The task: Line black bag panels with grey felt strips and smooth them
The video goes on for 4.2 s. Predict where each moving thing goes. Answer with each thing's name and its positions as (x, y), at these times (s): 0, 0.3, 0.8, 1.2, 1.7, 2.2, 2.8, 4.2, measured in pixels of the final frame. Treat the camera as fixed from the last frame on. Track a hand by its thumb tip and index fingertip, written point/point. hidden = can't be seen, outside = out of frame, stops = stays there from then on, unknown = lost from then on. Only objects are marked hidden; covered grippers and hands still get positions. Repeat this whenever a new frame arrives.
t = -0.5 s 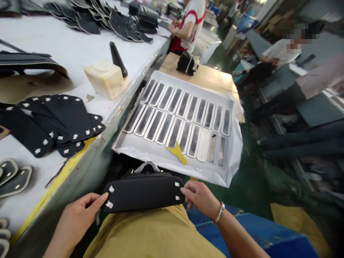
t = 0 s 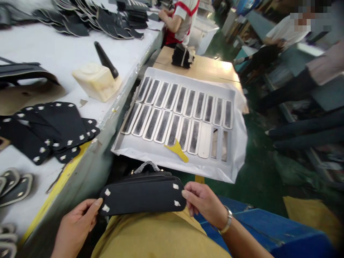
black oblong panel with white tabs: (142, 196) (145, 194) (145, 193) (144, 195) (144, 195) (145, 197) (145, 200) (133, 200)
left hand: (105, 199)/(104, 205) (103, 196)/(102, 207) (103, 197)/(102, 206) (105, 198)/(102, 207) (107, 197)/(102, 207) (107, 200)/(101, 207) (107, 201)/(103, 210) (99, 199)/(91, 203)
right hand: (182, 192)/(186, 200) (181, 187)/(186, 196) (179, 185)/(185, 193) (182, 187)/(185, 194) (182, 187)/(185, 194) (181, 189)/(186, 195) (180, 189)/(185, 185) (114, 212)/(111, 185)

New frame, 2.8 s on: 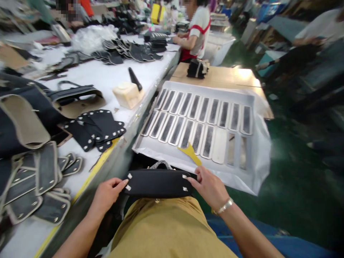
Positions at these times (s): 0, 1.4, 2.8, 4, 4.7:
black oblong panel with white tabs: (158, 184) (149, 182) (154, 179) (164, 182) (158, 182)
left hand: (129, 180)/(125, 188) (124, 178)/(118, 181) (134, 193)/(133, 180) (148, 193)/(154, 166) (178, 195)/(186, 172)
right hand: (188, 179)/(193, 176) (133, 191)/(133, 170) (147, 191)/(147, 171) (180, 196)/(176, 169) (190, 191)/(188, 168)

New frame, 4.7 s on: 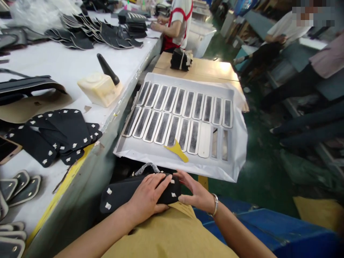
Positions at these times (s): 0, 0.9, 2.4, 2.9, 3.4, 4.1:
left hand: (165, 205)/(173, 178) (168, 195)/(173, 181) (122, 213)/(110, 193) (96, 209)/(100, 187) (96, 199)/(101, 186) (101, 197)/(102, 186)
right hand: (177, 200)/(175, 172) (178, 190)/(175, 181) (148, 209)/(148, 182) (122, 220)/(114, 191) (119, 217)/(107, 190) (155, 208)/(151, 184)

